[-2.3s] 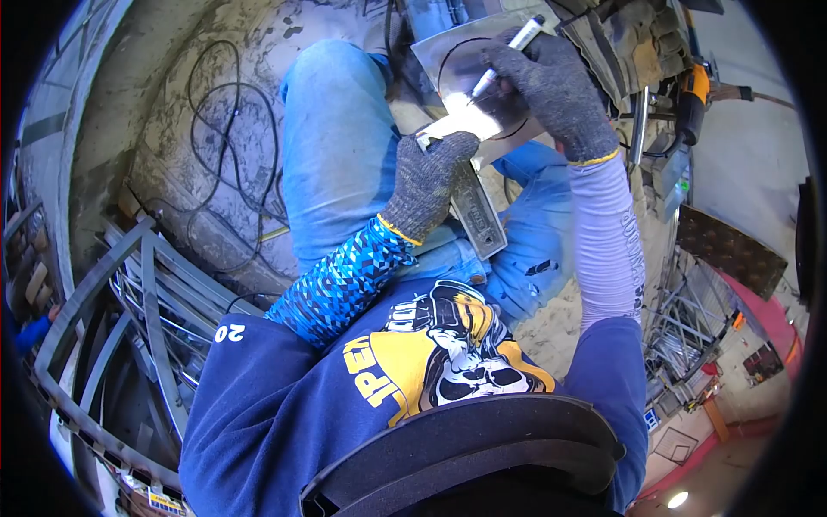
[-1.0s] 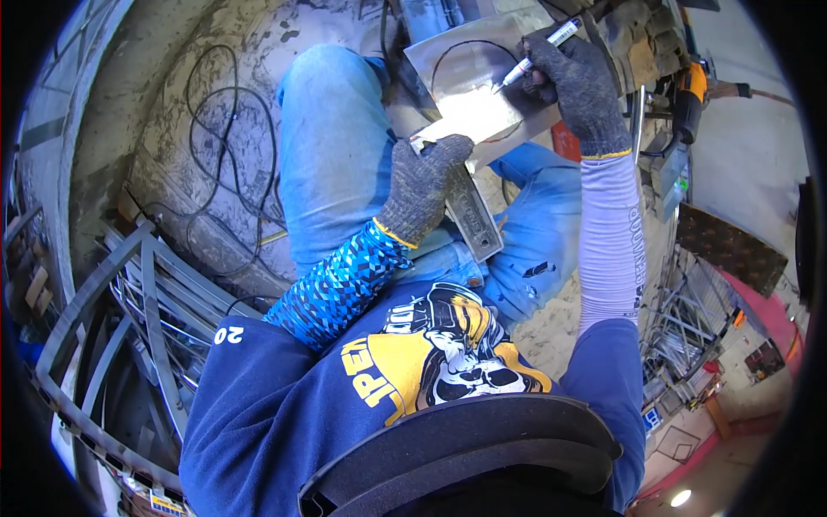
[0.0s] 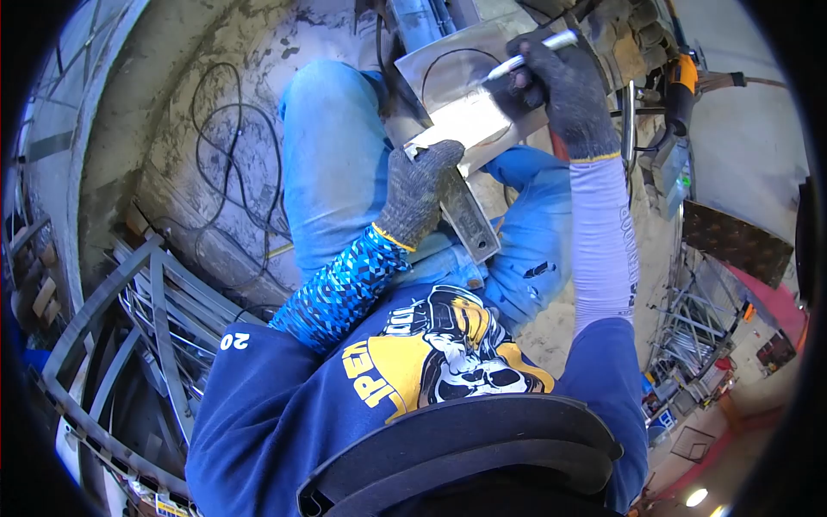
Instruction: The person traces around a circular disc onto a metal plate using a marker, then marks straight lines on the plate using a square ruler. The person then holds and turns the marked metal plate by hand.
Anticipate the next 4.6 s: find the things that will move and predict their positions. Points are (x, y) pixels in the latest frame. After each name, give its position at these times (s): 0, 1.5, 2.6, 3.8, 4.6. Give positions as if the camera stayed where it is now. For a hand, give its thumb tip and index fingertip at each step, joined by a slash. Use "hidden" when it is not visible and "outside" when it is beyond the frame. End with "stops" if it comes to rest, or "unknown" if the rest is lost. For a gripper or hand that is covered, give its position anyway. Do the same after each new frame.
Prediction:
white marker pen: (530, 56) (606, 210) stops
metal square ruler: (461, 204) (340, 202) (458, 187) (444, 181) (441, 182)
left hand: (455, 148)/(456, 142) (254, 141)/(311, 133) (434, 116)/(455, 121) (395, 111)/(427, 109) (402, 115)/(423, 118)
right hand: (521, 50)/(510, 58) (602, 202)/(609, 191) (609, 206)/(617, 194) (606, 206)/(611, 195) (604, 204)/(610, 192)

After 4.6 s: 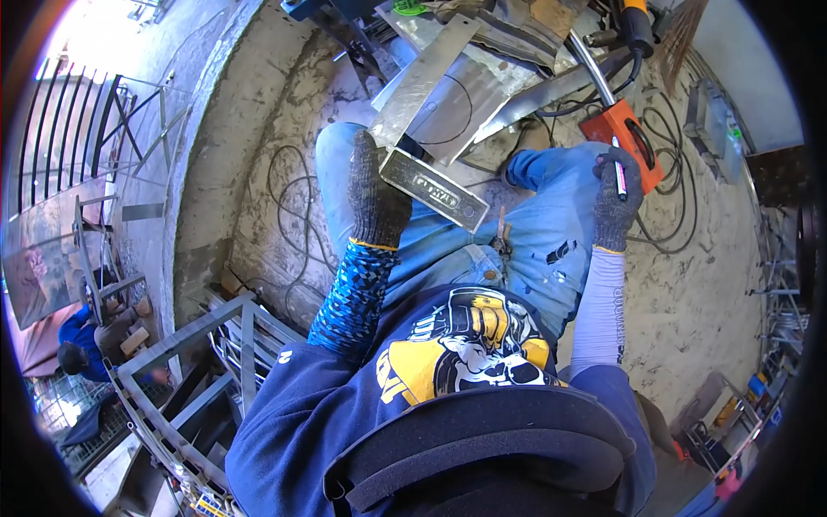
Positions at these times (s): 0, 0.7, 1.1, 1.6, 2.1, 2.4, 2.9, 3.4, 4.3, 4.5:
white marker pen: (619, 173) (619, 172) (617, 171) (618, 172) (632, 170) (552, 165) (542, 173) (518, 193) (510, 205) (474, 173)
metal square ruler: (424, 185) (419, 187) (424, 171) (488, 36) (474, 45) stops
left hand: (361, 140)/(382, 138) (357, 145)/(374, 134) (397, 130)/(379, 111) outside (433, 38)/(437, 32) (471, 213)/(468, 168) (473, 222)/(479, 163) (494, 216)/(492, 191) (493, 224)/(493, 216) (497, 222)/(485, 220)
right hand: (609, 164)/(610, 150) (608, 165)/(609, 152) (608, 163)/(608, 153) (608, 164)/(608, 154) (618, 165)/(620, 152) (565, 161)/(543, 157) (546, 167)/(528, 164) (498, 198)/(490, 192) (497, 210)/(498, 204) (498, 211)/(501, 208)

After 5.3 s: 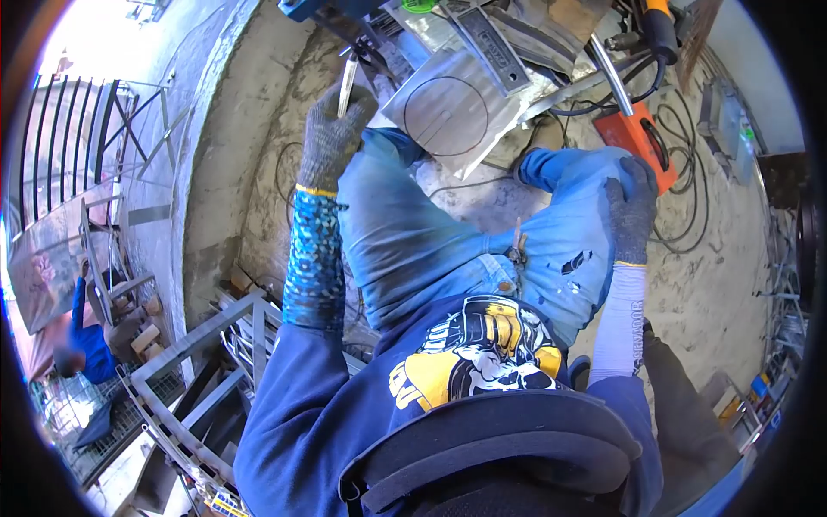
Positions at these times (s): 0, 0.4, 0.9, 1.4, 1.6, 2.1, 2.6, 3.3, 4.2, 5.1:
white marker pen: (348, 85) (390, 94) (399, 109) (390, 96) (394, 99) outside hidden hidden hidden hidden
metal plate with drawn circle: (457, 101) (461, 111) (479, 125) (482, 122) (482, 122) (482, 122) (482, 122) (482, 122) (482, 122) (475, 210)
left hand: (371, 100)/(368, 100) (407, 110)/(404, 122) (421, 126)/(422, 135) (388, 115)/(396, 116) (387, 122)/(396, 117) outside outside outside (402, 142)/(410, 131) (433, 197)/(457, 189)
right hand: (612, 181)/(627, 162) (612, 182)/(627, 164) (611, 181)/(626, 164) (612, 180)/(627, 164) (612, 182)/(626, 170) (616, 181)/(626, 177) (621, 177)/(630, 173) (630, 174)/(637, 172) (566, 165)/(571, 151) (528, 230)/(514, 218)

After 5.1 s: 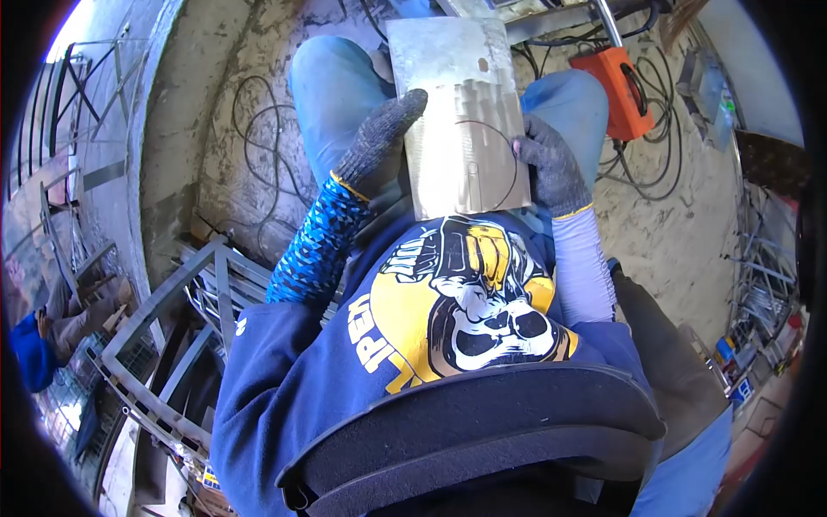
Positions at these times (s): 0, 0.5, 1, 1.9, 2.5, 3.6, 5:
metal plate with drawn circle: (457, 116) (377, 67) (387, 69) (401, 65) (404, 62) (408, 54) (407, 51)
left hand: (413, 98)/(438, 94) (332, 94)/(339, 81) (342, 90)/(351, 79) (343, 70)/(348, 49) (343, 75)/(346, 51) (344, 54)/(366, 46) (348, 48)/(369, 39)
right hand: (517, 137)/(501, 126) (514, 113)/(494, 100) (478, 144)/(462, 124) (499, 121)/(490, 109) (496, 120)/(488, 109) (540, 86)/(461, 70) (565, 97)/(474, 72)

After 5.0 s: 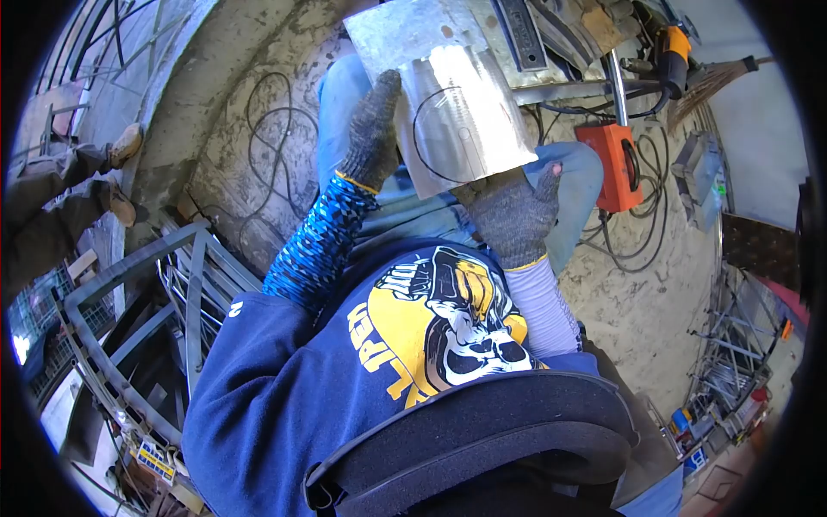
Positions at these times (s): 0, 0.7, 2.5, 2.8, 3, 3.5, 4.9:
metal plate with drawn circle: (439, 93) (432, 85) outside outside outside hidden outside
left hand: (389, 77)/(408, 72) (375, 76)/(391, 69) unknown
right hand: (567, 165)/(494, 127) (557, 171)/(503, 147) (572, 52)/(575, 65) (648, 101)/(643, 110) (664, 123)/(657, 129) (671, 80)/(663, 83) unknown

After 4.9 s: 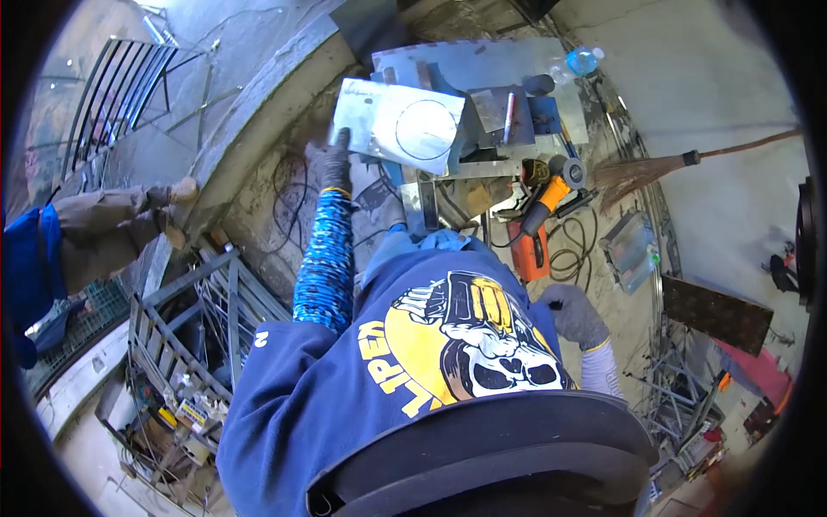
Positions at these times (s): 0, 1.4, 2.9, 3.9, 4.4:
metal plate with drawn circle: (398, 124) (395, 115) (381, 117) (396, 138) (400, 133)
left hand: (346, 132)/(322, 138) (316, 224)/(309, 224) (322, 127)/(326, 127) (335, 132)/(336, 127) (336, 125)/(337, 119)
right hand: (539, 312)/(544, 308) (432, 310)/(430, 311) (524, 170)/(524, 164) (463, 139)/(471, 134) (444, 130)/(456, 117)

